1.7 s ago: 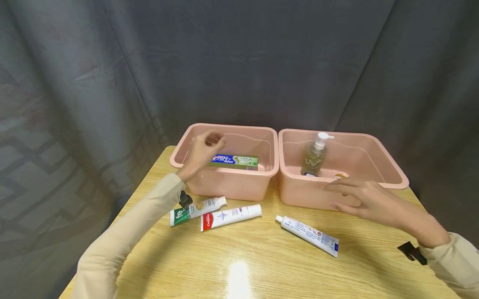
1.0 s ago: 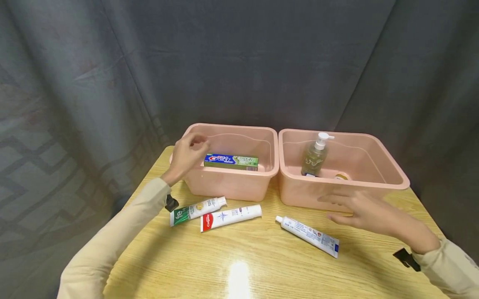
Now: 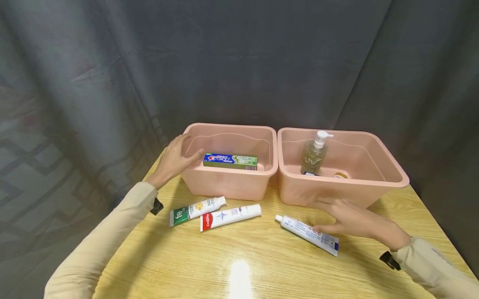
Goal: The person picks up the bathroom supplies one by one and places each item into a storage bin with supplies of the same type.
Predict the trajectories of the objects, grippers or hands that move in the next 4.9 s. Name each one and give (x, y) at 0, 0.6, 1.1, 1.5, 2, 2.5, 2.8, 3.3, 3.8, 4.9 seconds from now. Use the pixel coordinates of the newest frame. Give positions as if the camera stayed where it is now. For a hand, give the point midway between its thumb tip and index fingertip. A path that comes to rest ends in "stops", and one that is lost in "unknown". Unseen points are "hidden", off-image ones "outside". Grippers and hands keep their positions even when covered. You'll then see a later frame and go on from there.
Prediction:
right hand: (312, 218) (310, 219) (307, 223) (307, 229) (305, 234) (306, 236) (307, 237) (306, 237) (308, 235) (311, 231)

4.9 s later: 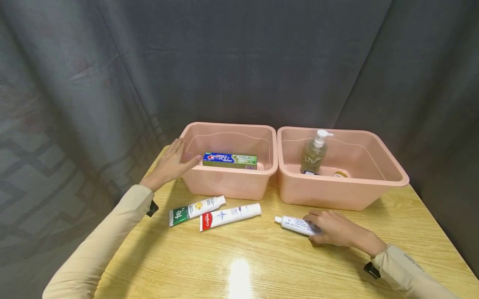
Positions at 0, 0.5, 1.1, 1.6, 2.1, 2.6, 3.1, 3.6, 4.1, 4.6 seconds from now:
white and blue toothpaste tube: (308, 228) (308, 228) (306, 223) (304, 221) (301, 217) (300, 212) (299, 208) (296, 203) (294, 197) (291, 189)
right hand: (311, 231) (312, 231) (311, 225) (309, 223) (307, 221) (307, 217) (305, 211) (304, 206) (302, 200) (298, 192)

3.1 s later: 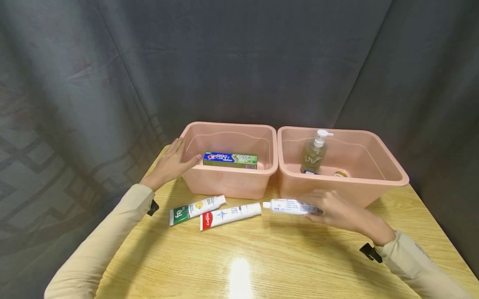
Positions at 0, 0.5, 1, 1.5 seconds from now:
white and blue toothpaste tube: (299, 208) (296, 203) (294, 196) (291, 189)
right hand: (305, 210) (304, 205) (302, 200) (298, 192)

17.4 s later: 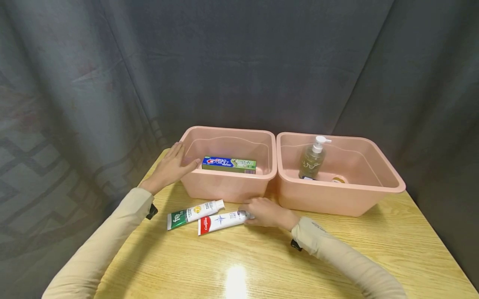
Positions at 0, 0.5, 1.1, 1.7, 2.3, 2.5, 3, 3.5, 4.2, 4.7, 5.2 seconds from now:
white and red Colgate toothpaste tube: (228, 220) (229, 220) (228, 220) (228, 221) (228, 222) (228, 222) (229, 222) (230, 221) (227, 215) (228, 211) (229, 206)
right hand: (244, 221) (245, 222) (246, 223) (246, 222) (246, 222) (245, 222) (245, 219) (247, 218) (247, 209) (248, 204) (249, 201)

